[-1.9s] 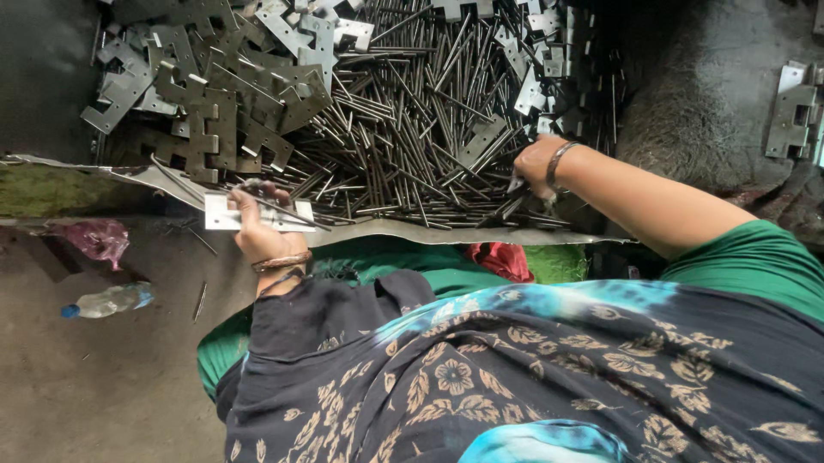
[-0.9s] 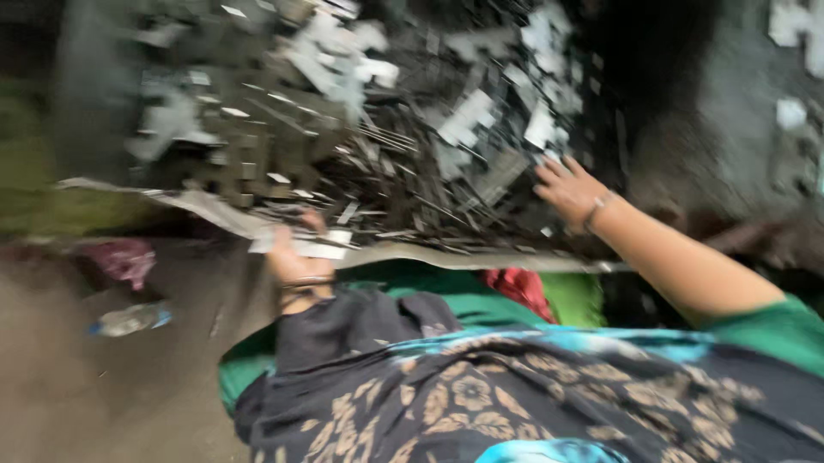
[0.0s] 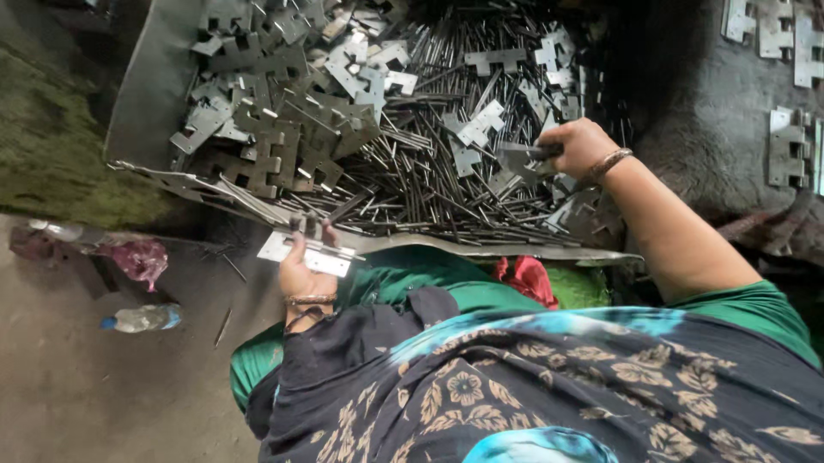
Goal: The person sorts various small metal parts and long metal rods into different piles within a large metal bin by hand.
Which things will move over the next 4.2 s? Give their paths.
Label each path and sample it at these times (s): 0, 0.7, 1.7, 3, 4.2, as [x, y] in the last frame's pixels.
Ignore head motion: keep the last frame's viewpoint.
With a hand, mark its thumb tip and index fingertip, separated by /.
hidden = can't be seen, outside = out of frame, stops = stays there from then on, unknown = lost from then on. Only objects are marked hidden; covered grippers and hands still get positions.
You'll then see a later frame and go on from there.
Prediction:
U-shaped metal rod: [251, 202] [251, 202] [251, 202] [256, 218] [482, 188]
shiny hinge leaf: [306, 253] [325, 251] [395, 233] hidden hidden
grey hinge leaf: [521, 159] [525, 180] [513, 186] hidden hidden
steel hinge pin: [328, 250] [348, 260] hidden hidden hidden
left hand: [295, 234]/[303, 223] [332, 227]/[330, 216] [393, 209]/[411, 196] [276, 204]/[283, 213] [441, 172]/[452, 164]
right hand: [549, 170]/[541, 153] [562, 166]/[579, 158] [522, 195]/[518, 182] [672, 165]/[686, 144] [481, 210]/[494, 177]

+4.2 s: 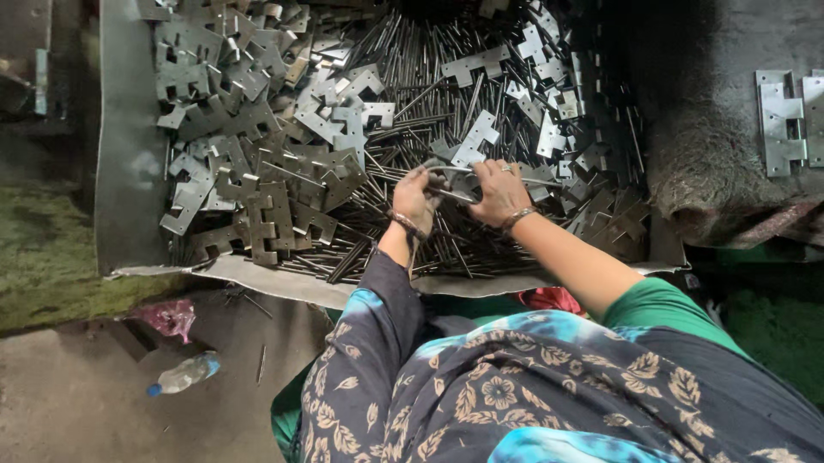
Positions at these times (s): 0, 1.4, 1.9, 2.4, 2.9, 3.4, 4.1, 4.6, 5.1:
U-shaped metal rod: [470, 181] [381, 181] [464, 190] [367, 196] [318, 234] [288, 252] [418, 100] [329, 199] [404, 176]
left hand: [424, 176]/[434, 165] [315, 210]/[308, 174] [468, 168]/[449, 145] [371, 205]/[341, 183] [318, 262]/[291, 242] [273, 286]/[241, 262] [423, 112]/[409, 92] [297, 218]/[296, 205] [349, 197]/[346, 162]
right hand: [472, 205]/[477, 170] [366, 205]/[362, 163] [461, 199]/[471, 177] [380, 210]/[376, 182] [349, 256]/[329, 221] [318, 268]/[289, 221] [421, 110]/[422, 84] [334, 209]/[312, 184] [394, 190]/[389, 163]

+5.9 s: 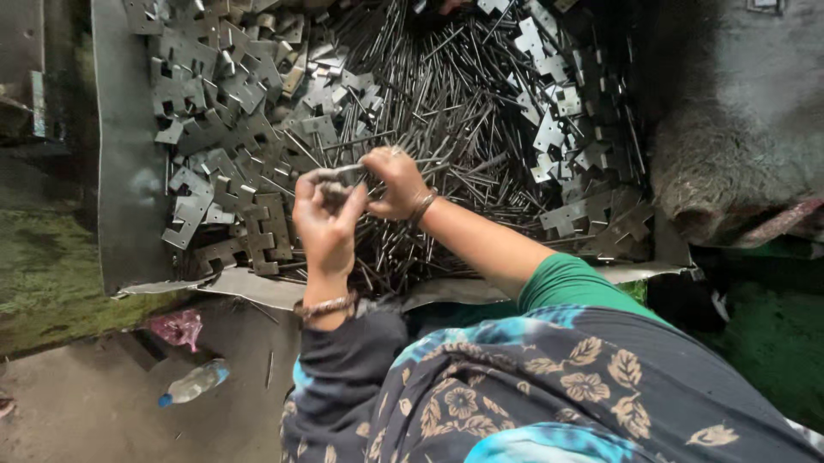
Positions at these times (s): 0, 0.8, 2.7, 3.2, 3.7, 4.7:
U-shaped metal rod: [367, 180] [357, 169] [491, 135] [472, 125] [470, 125] [574, 129]
left hand: [362, 186]/[340, 173] [355, 258]/[296, 196] [322, 364]/[305, 337] [287, 394]/[268, 373] [291, 395]/[270, 371] [349, 341]/[336, 317]
right hand: [363, 190]/[367, 160] [360, 171]/[346, 147] [462, 164]/[490, 156] [438, 148]/[465, 130] [439, 148]/[470, 136] [554, 148]/[544, 128]

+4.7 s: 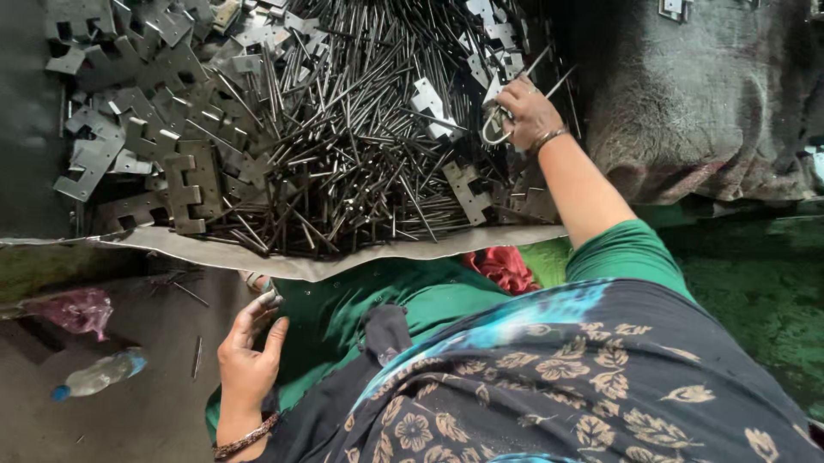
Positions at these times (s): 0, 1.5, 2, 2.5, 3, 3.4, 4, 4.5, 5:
U-shaped metal rod: [521, 103] [418, 89] [478, 119] [486, 79] [511, 60] [520, 30] [452, 137] [518, 122] [488, 115]
left hand: [285, 320]/[269, 295] [248, 341]/[230, 312] [257, 335]/[239, 308] [261, 323]/[243, 295] [273, 298]/[257, 270] [245, 320]/[227, 293] [284, 302]/[269, 273] [272, 320]/[257, 294] [285, 308]/[268, 281]
right hand: [502, 122]/[493, 101] [397, 72]/[407, 64] [462, 111]/[481, 108] [466, 83]/[488, 80] [500, 72]/[505, 73] [501, 36]/[505, 31] [446, 150]/[459, 132] [508, 132]/[523, 130] [474, 123]/[483, 126]

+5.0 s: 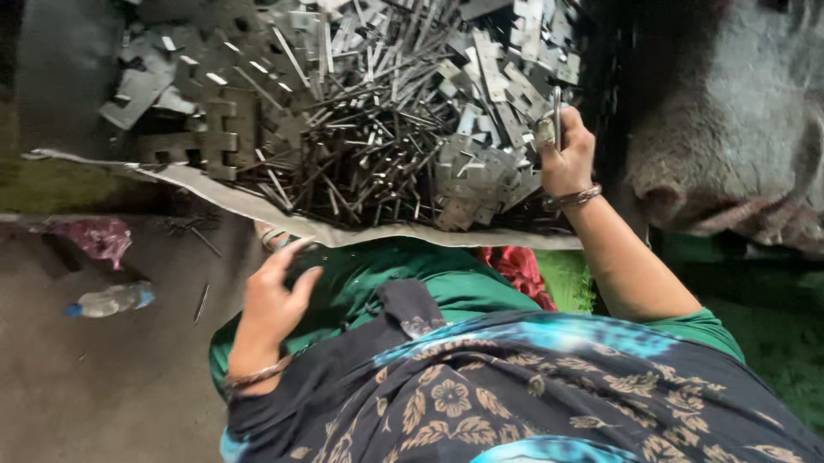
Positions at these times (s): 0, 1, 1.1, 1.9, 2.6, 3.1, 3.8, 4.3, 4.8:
U-shaped metal rod: [556, 122] [149, 179] [219, 181] outside outside [266, 160] [130, 81] [169, 137] [119, 99]
left hand: [316, 271]/[304, 242] [303, 154]/[291, 122] [336, 142]/[327, 112] [302, 154]/[261, 131] [305, 157]/[242, 133] [308, 157]/[241, 129] [314, 172]/[295, 162] [323, 169]/[313, 166] [335, 178]/[328, 155]
right hand: [540, 128]/[547, 132] [352, 182]/[320, 144] [351, 166]/[323, 140] outside [265, 29]/outside [403, 149]/[366, 96] [337, 92]/[301, 38] [280, 122]/[259, 90] [289, 136]/[273, 85]

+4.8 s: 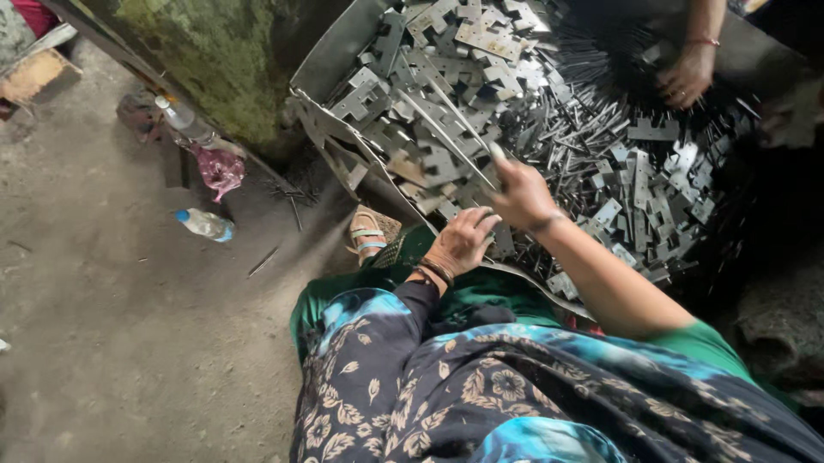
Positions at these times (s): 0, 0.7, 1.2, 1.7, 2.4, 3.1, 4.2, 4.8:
U-shaped metal rod: [457, 129] [456, 169] stops
notched hinge leaf: hidden [489, 194] [510, 210] [439, 194] [518, 271] outside hidden hidden
grey hinge leaf: hidden hidden hidden hidden hidden hidden [620, 275] [542, 266]
left hand: [489, 238]/[496, 218] [483, 221]/[467, 184] [490, 219]/[497, 202] [388, 158]/[433, 143] [494, 231]/[527, 240] [488, 236]/[469, 194] [509, 262]/[525, 251] [516, 244]/[533, 241]
right hand: [481, 191]/[489, 151] [605, 290]/[615, 254] [597, 295]/[585, 281] [556, 255]/[542, 237] [562, 290]/[571, 254] outside [623, 276]/[616, 268] [556, 273]/[552, 253]

